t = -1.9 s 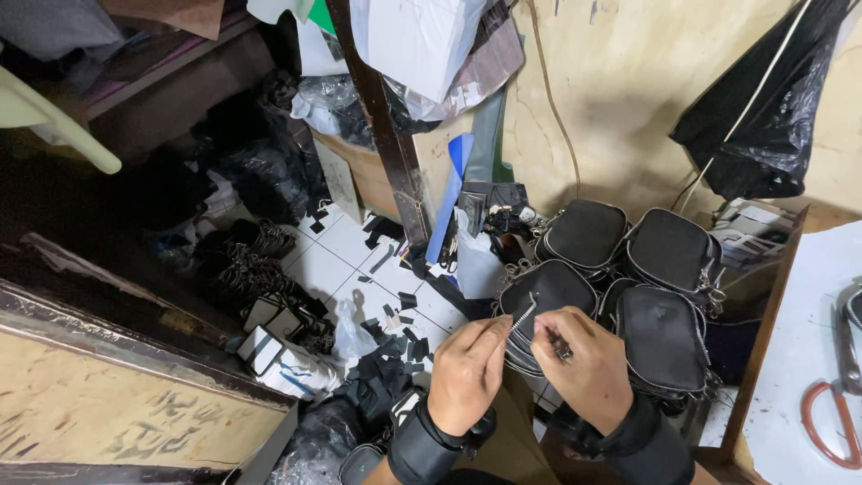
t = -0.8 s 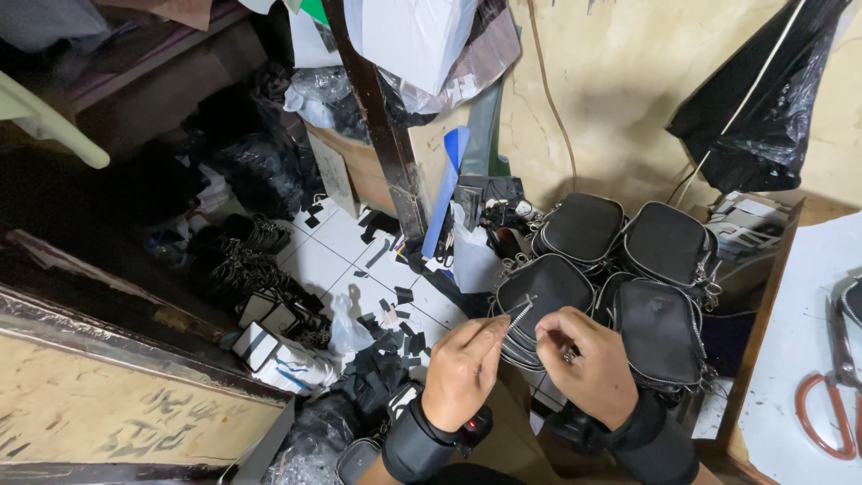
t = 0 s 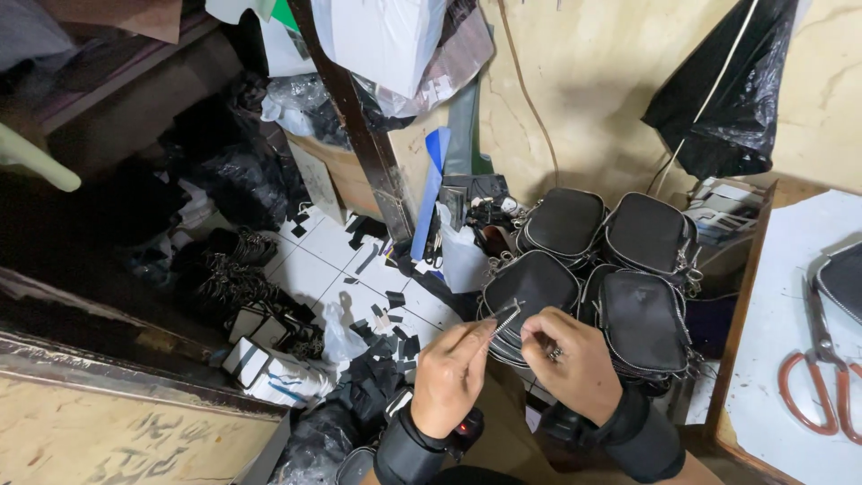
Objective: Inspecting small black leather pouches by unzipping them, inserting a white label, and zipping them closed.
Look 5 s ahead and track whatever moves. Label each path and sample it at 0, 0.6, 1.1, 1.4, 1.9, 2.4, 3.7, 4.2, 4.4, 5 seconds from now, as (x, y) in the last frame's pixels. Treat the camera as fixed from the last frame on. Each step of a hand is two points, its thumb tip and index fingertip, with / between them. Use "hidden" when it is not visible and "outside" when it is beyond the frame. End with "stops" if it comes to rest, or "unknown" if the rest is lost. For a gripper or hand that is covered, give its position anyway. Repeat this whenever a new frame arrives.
thin label strip: (508, 317) (509, 318) (501, 320) (493, 319) (473, 320) (455, 339) hidden hidden hidden hidden
left hand: (490, 338)/(495, 321) (493, 339)/(497, 323) (483, 341)/(490, 327) (476, 340)/(482, 324) (456, 340)/(464, 321) (440, 347)/(446, 333) (473, 347)/(471, 330) (479, 333)/(478, 317) (479, 335)/(479, 319) (495, 309)/(465, 265)
right hand: (533, 338)/(529, 347) (525, 329)/(522, 336) (516, 338)/(517, 346) (530, 347)/(529, 340) (529, 352)/(532, 362) (534, 337)/(534, 330) (582, 254)/(595, 257) (518, 340)/(529, 331) (531, 326)/(524, 332) (603, 294)/(607, 295)

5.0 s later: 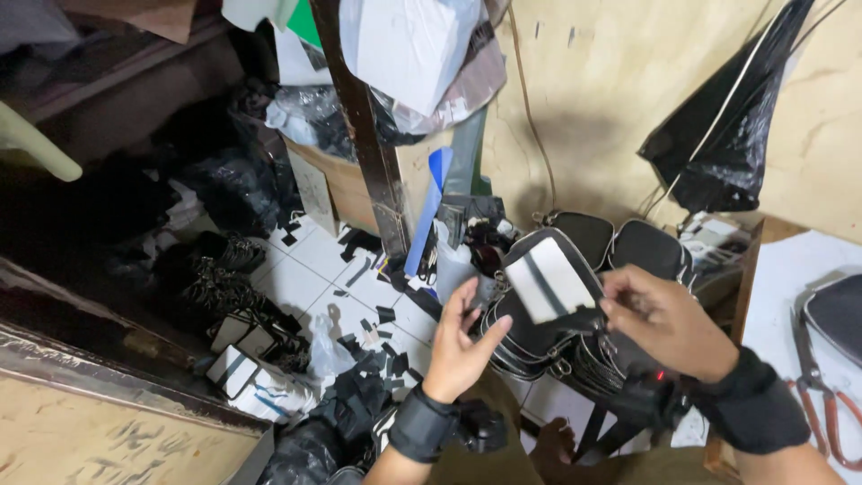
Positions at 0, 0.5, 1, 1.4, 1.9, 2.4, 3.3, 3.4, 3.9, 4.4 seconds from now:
black leather zip pouch with white panel: (552, 280) (524, 314) (580, 328) (614, 315) (625, 312) (610, 314) (608, 312) (611, 310) (609, 310) (598, 315)
left hand: (505, 321)/(475, 279) (501, 312)/(498, 307) (530, 318)/(531, 304) (542, 316)/(540, 306) (556, 317)/(556, 301) (540, 316)/(537, 311) (542, 318)/(540, 306) (545, 318)/(543, 306) (547, 317)/(546, 301) (542, 319)/(542, 308)
right hand: (606, 309)/(609, 310) (585, 311)/(585, 289) (556, 303)/(553, 290) (578, 298)/(566, 288) (574, 311)/(571, 297) (580, 302)/(574, 293) (571, 307)/(567, 286) (571, 305)/(567, 288) (567, 309)/(566, 294) (572, 305)/(574, 303)

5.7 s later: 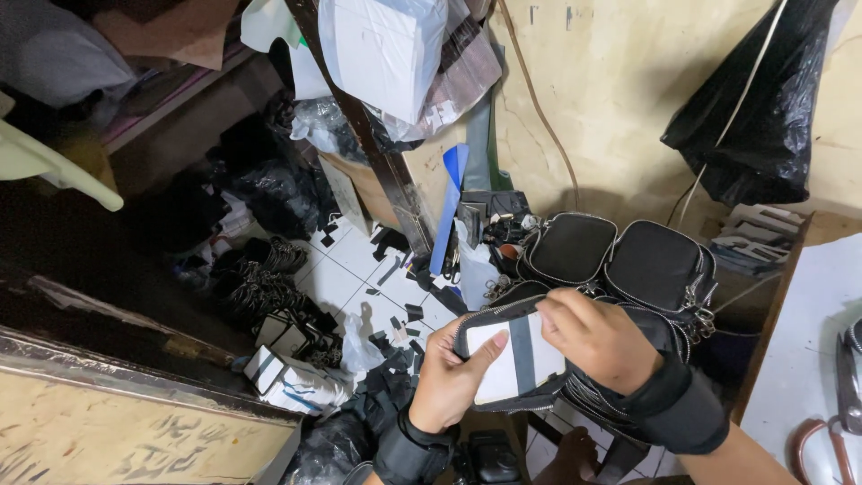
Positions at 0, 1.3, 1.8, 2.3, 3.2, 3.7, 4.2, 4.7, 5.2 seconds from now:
left hand: (505, 334)/(508, 322) (513, 337)/(517, 314) (513, 335)/(518, 320) (516, 338)/(520, 321) (516, 333)/(520, 312) stops
right hand: (547, 319)/(545, 307) (544, 321)/(526, 294) (536, 325)/(531, 314) (533, 324)/(530, 324) (530, 321)/(536, 318) (528, 327)/(525, 315) (531, 330)/(526, 316) (531, 328)/(528, 313) (541, 319)/(538, 308)

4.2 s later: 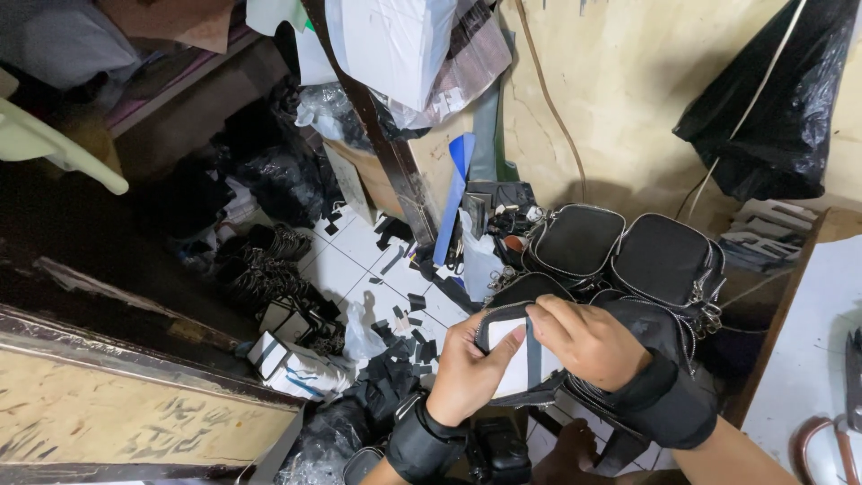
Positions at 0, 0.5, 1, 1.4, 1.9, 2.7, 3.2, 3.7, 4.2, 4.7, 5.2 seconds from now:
black leather zip pouch with white panel: (528, 352) (529, 352) (531, 351) (539, 333) (561, 278) (537, 329) (536, 330) (536, 336) stops
left hand: (523, 330)/(530, 312) (524, 328)/(531, 309) (524, 329)/(529, 311) (523, 322)/(510, 286) (537, 340)/(489, 277) (506, 314)/(512, 306) (503, 315)/(507, 308) (504, 318)/(510, 312) stops
right hand: (537, 326)/(532, 312) (537, 324)/(534, 310) (548, 315)/(544, 304) (556, 305)/(547, 286) (604, 261)/(618, 238) (543, 307)/(539, 281) (567, 287)/(567, 287) (554, 309)/(549, 288) (556, 308)/(552, 284) (548, 312)/(546, 299) (563, 301)/(560, 290)

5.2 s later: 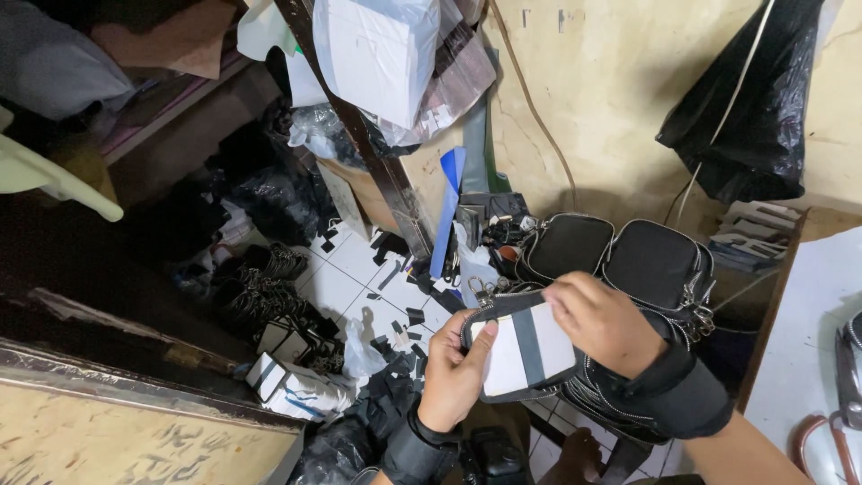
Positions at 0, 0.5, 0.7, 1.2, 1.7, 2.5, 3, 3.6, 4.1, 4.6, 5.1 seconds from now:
left hand: (493, 324)/(498, 321) (494, 323)/(499, 321) (501, 324)/(508, 316) (510, 332)/(510, 315) (515, 336)/(516, 324) (515, 335)/(516, 314) (506, 334)/(509, 319) (507, 331)/(507, 315) (506, 331)/(509, 315) (514, 336)/(510, 315) (510, 329)/(514, 315)
right hand: (554, 304)/(551, 293) (560, 294)/(561, 290) (533, 332)/(523, 318) (545, 320)/(546, 311) (529, 334)/(526, 322) (523, 336)/(530, 322) (539, 322)/(538, 317) (537, 326)/(540, 329) (538, 327)/(531, 317) (534, 326)/(529, 311) (537, 322)/(536, 317)

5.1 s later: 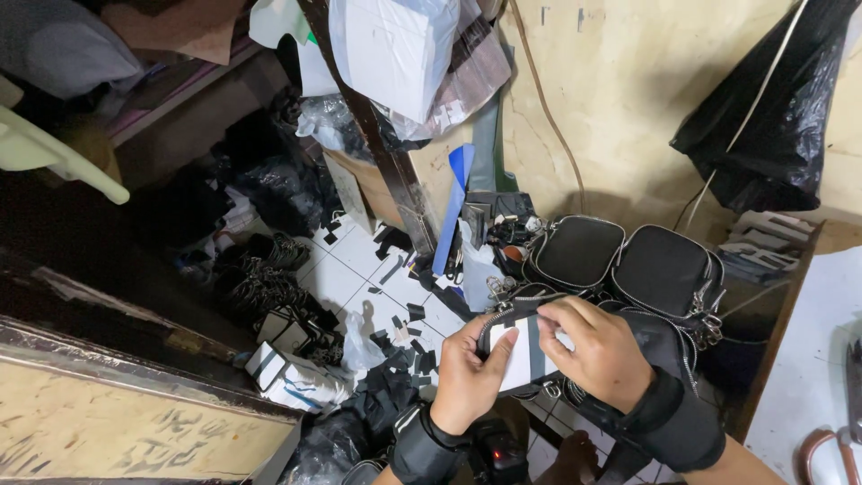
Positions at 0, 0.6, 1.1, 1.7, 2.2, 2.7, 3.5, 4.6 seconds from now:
black leather zip pouch with white panel: (533, 345) (538, 348) (529, 344) (511, 334) (500, 303) (755, 304) outside outside
left hand: (517, 330)/(521, 315) (517, 330)/(519, 315) (509, 331)/(512, 322) (499, 326)/(505, 317) (507, 350)/(528, 331) (549, 385)/(546, 351) (514, 366)/(519, 345) (511, 357)/(515, 339)
right hand: (543, 323)/(543, 318) (536, 327)/(539, 311) (537, 322)/(536, 304) (554, 304)/(554, 297) (530, 334)/(535, 303) (791, 348)/(802, 315) (733, 338)/(736, 316) (613, 398)/(614, 381)

